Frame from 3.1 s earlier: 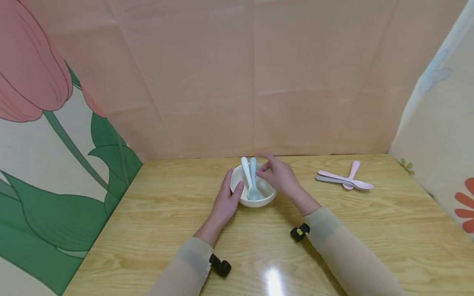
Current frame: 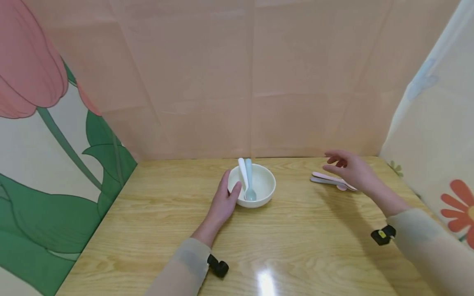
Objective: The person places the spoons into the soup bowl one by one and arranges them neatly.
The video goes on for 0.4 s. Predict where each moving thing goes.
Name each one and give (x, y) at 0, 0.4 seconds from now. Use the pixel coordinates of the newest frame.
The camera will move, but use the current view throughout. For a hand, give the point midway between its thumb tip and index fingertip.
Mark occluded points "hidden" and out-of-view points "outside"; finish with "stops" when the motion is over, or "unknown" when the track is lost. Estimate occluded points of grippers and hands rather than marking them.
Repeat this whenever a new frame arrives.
right hand: (332, 160) (342, 162)

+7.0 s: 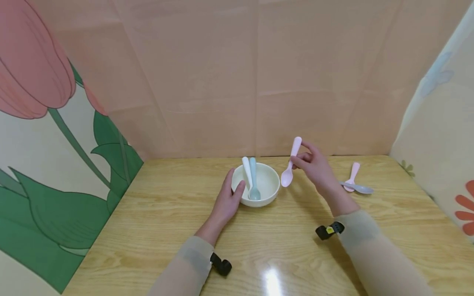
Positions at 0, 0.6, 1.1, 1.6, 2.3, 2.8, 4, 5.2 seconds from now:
pale pink spoon: (292, 162) (277, 163) (267, 168) (262, 173) (260, 176) (259, 177) stops
right hand: (304, 148) (289, 147) (279, 152) (273, 156) (270, 161) (268, 163) (265, 169) (268, 165)

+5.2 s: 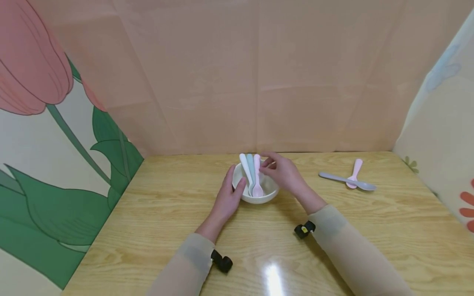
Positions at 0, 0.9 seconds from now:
right hand: (269, 162) (287, 155)

